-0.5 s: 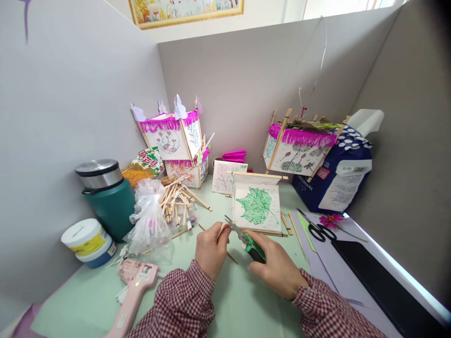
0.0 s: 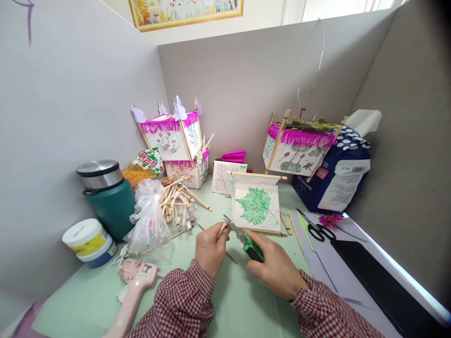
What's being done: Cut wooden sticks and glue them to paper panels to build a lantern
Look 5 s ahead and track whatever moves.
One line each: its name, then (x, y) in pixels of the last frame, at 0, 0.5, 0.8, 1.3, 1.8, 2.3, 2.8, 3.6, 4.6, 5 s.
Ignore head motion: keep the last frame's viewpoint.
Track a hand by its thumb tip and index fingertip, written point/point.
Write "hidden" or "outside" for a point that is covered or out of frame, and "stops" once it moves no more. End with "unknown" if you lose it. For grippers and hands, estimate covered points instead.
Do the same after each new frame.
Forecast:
green-handled pruning shears: (247, 243) (248, 245) (247, 243) (248, 245) (246, 243) (249, 246) (249, 246) (249, 246) (252, 247) (254, 250)
right hand: (255, 263)/(240, 232) (256, 265)/(241, 236) (253, 263)/(241, 243) (255, 265)/(241, 234) (251, 262)/(238, 240) (255, 265)/(241, 229) (256, 266)/(240, 234) (256, 266)/(241, 231) (258, 264)/(238, 233) (262, 270)/(249, 261)

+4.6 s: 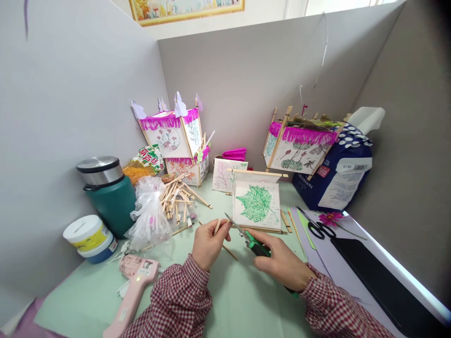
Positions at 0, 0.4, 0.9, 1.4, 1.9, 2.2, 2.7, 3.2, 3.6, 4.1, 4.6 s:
green-handled pruning shears: (252, 243) (255, 247) (259, 251) (268, 239) (277, 221) (261, 233) (248, 255) (251, 250) (257, 240) (249, 243) (250, 245)
pair of wooden sticks: (217, 228) (216, 230) (214, 231) (212, 227) (212, 226) (214, 226) (207, 233) (201, 234) (217, 232) (220, 227) (220, 228)
left hand: (230, 223)/(232, 230) (232, 226)/(233, 231) (232, 227)/(234, 235) (226, 221)/(232, 229) (226, 218)/(231, 223) (229, 221)/(227, 219) (224, 218)/(219, 213) (188, 206)/(197, 205) (221, 214)/(230, 219) (228, 220)/(230, 222) (227, 223)/(229, 225)
right hand: (259, 261)/(239, 229) (263, 266)/(250, 258) (267, 270)/(246, 255) (280, 245)/(249, 236) (286, 220)/(261, 211) (268, 238)/(248, 226) (255, 269)/(230, 253) (260, 260)/(235, 248) (254, 252)/(245, 222) (254, 256)/(243, 223) (257, 260)/(241, 225)

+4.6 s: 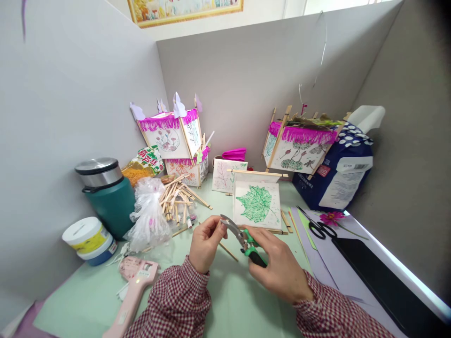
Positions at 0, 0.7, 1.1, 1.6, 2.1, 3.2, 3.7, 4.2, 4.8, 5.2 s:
green-handled pruning shears: (249, 246) (250, 245) (254, 240) (249, 244) (250, 246) (261, 257) (268, 250) stops
pair of wooden sticks: (220, 229) (220, 228) (218, 226) (217, 226) (216, 227) (210, 238) (191, 241) (183, 238) (197, 245) (223, 244)
single wooden stick: (223, 247) (223, 247) (223, 247) (223, 247) (223, 247) (223, 247) (215, 242) (221, 244) (213, 218) (213, 218)
left hand: (226, 224)/(228, 226) (227, 224)/(229, 227) (224, 220)/(228, 221) (223, 221)/(226, 224) (223, 222)/(224, 231) (211, 213)/(217, 216) (173, 217)/(186, 218) (175, 226)/(187, 222) (189, 221)/(200, 226) (223, 222)/(233, 222)
right hand: (257, 262)/(241, 226) (257, 261)/(241, 227) (257, 253)/(245, 223) (255, 259)/(243, 223) (258, 262)/(241, 227) (254, 269)/(255, 245) (232, 250)/(234, 252) (230, 259)/(232, 260) (220, 241)/(224, 241) (231, 247)/(233, 254)

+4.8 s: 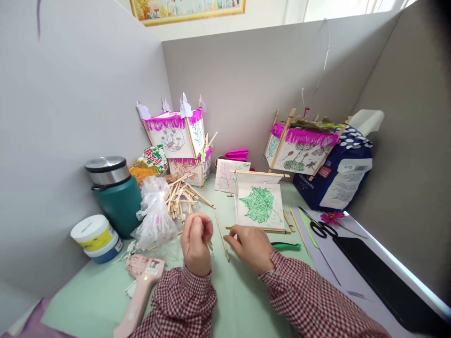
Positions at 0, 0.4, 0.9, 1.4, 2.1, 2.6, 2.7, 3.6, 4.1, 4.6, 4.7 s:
green-handled pruning shears: (276, 248) (276, 248) (276, 248) (276, 248) (276, 248) (276, 248) (276, 248) (276, 261) (288, 247) (272, 227) (278, 222)
pair of wooden sticks: (208, 241) (231, 240) (233, 242) (236, 234) stops
left hand: (199, 217)/(210, 223) (232, 219)/(242, 219) (238, 222)/(241, 210) (240, 222)/(245, 217) (238, 220)/(246, 218) (236, 217)/(244, 218) (236, 218)/(244, 220) (236, 218)/(243, 216) (239, 219)/(246, 216) (242, 220)/(247, 222) (239, 220)/(243, 219)
right hand: (226, 238)/(230, 239) (237, 244)/(239, 251) (227, 263)/(234, 259) (239, 239)/(237, 246) (235, 241)/(231, 239) (235, 241)/(230, 239) (234, 241)/(230, 239) (281, 272)/(273, 251) (290, 257)/(272, 240) (281, 243)/(267, 217) (276, 236)/(266, 217)

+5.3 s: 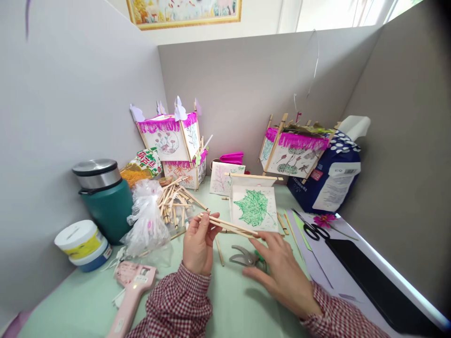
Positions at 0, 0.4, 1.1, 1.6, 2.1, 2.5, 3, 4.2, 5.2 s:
green-handled pruning shears: (259, 261) (272, 254) stops
pair of wooden sticks: (229, 226) (246, 221) (229, 236) (229, 236) (228, 236) stops
left hand: (208, 214)/(208, 215) (229, 224)/(228, 225) (231, 224)/(235, 217) (232, 218)/(237, 216) (232, 218)/(236, 217) (229, 217)/(234, 215) (230, 218)/(236, 216) (235, 222)/(241, 223) (230, 219)/(236, 220)
right hand: (244, 269)/(245, 243) (249, 216)/(243, 219) (227, 236)/(225, 244) (228, 236)/(228, 245) (227, 235)/(226, 246) (226, 239)/(226, 246) (226, 238)/(227, 249) (228, 242)/(228, 249) (239, 243)/(237, 235)

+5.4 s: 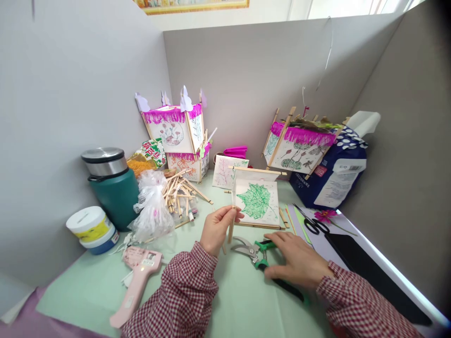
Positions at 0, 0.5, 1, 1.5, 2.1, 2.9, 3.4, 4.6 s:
green-handled pruning shears: (263, 255) (278, 250) (266, 223) (262, 223) (262, 224) (260, 223) (263, 222) (263, 221)
left hand: (236, 209)/(241, 210) (234, 209)/(239, 210) (238, 210)/(242, 212) (238, 210)/(243, 210) (238, 211)/(243, 213) (236, 211)/(242, 215) (236, 211)/(241, 220) (237, 211)/(241, 212)
right hand: (264, 268)/(263, 236) (282, 262)/(273, 243) (277, 235)/(265, 213) (274, 234)/(264, 216) (274, 235)/(265, 220) (271, 233)/(261, 216) (273, 232)/(264, 221) (273, 230)/(266, 220)

